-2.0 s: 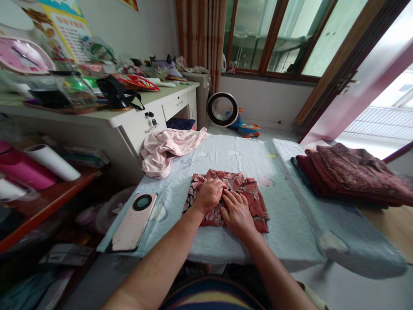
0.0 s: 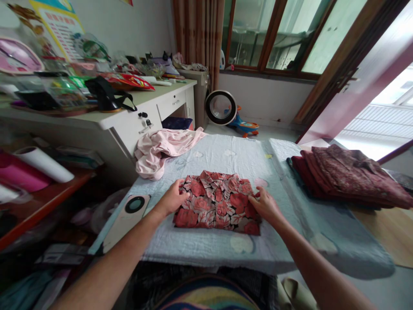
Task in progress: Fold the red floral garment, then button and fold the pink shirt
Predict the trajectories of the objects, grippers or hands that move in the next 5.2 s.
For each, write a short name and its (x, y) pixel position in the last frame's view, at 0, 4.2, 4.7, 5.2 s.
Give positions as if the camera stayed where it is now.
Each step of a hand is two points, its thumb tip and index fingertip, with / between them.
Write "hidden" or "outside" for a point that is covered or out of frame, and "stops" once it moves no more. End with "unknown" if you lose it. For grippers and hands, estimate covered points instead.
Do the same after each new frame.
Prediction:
red floral garment: (218, 203) (333, 177) (332, 176) (328, 179)
left hand: (189, 193)/(186, 182) (362, 166)/(355, 156) (373, 175)/(369, 166) (355, 168)/(354, 157)

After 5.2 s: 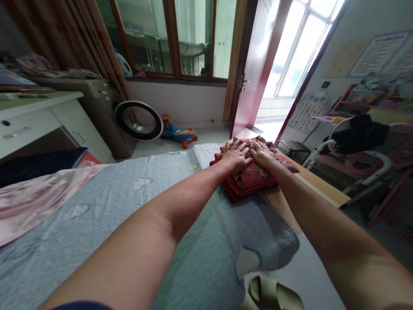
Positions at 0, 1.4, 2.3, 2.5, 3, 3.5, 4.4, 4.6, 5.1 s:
red floral garment: (250, 167) (251, 157) stops
pink shirt: (37, 196) (37, 196) (37, 196) (37, 196) outside outside (9, 236) (17, 236) (44, 235)
left hand: (253, 160)/(251, 149) (115, 261)/(120, 239) (43, 274)/(51, 255) outside outside (104, 264)/(116, 250) (38, 239)/(56, 217) (64, 243)/(83, 222) (52, 242)/(33, 231)
right hand: (251, 149)/(251, 142) (182, 183)/(181, 179) (147, 219)/(147, 214) (147, 218)/(147, 214) (147, 219)/(147, 214) (147, 216)/(147, 213) (145, 215)/(147, 214) (146, 210)/(148, 209) (141, 214)/(143, 207)

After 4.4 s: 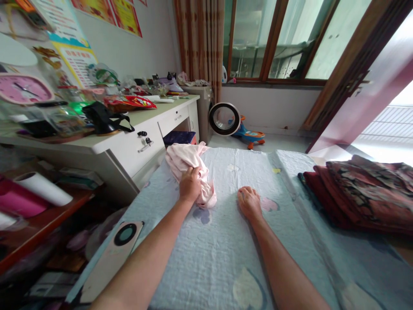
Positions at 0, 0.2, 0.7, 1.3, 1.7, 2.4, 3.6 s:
pink shirt: (192, 171) (199, 172) (207, 177) (213, 181) (225, 196) stops
left hand: (195, 178)/(201, 169) (210, 186)/(217, 178) (208, 183)/(200, 173) (211, 169)/(208, 159) (229, 191)/(231, 175) (191, 174)/(191, 170) (188, 163)/(188, 161)
right hand: (239, 192)/(238, 192) (242, 189)/(239, 189) (244, 190)/(239, 186) (246, 189)/(241, 185) (254, 187)/(251, 181) (241, 192)/(244, 182) (240, 193)/(244, 182)

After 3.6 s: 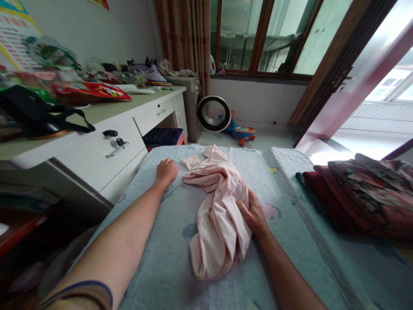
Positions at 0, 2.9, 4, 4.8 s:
pink shirt: (218, 207) (208, 226) (204, 234) (222, 237)
left hand: (175, 166)/(175, 164) (155, 218)/(154, 220) (178, 256)/(186, 220) (164, 240)/(170, 227)
right hand: (239, 202)/(242, 188) (258, 200)/(254, 200) (257, 240)/(239, 216) (312, 229)/(305, 219)

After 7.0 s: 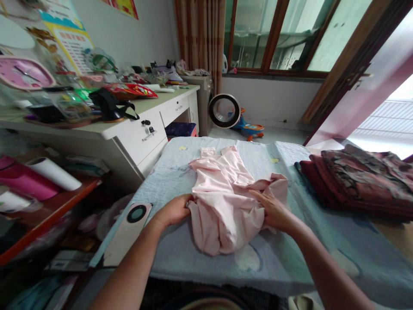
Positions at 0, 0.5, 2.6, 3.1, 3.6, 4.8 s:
pink shirt: (228, 202) (234, 185) (238, 187) (233, 168) (233, 170) (225, 170)
left hand: (193, 209)/(201, 200) (174, 181)/(174, 175) (194, 171)/(196, 173) (196, 154)/(188, 147) (200, 179)/(195, 173) (245, 203)/(254, 193)

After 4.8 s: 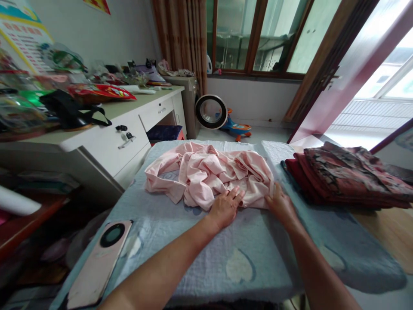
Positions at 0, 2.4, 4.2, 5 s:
pink shirt: (213, 175) hidden (212, 188) (208, 191)
left hand: (235, 208)/(243, 196) (213, 218)/(219, 208) (149, 182)/(148, 179) (204, 232)/(208, 216)

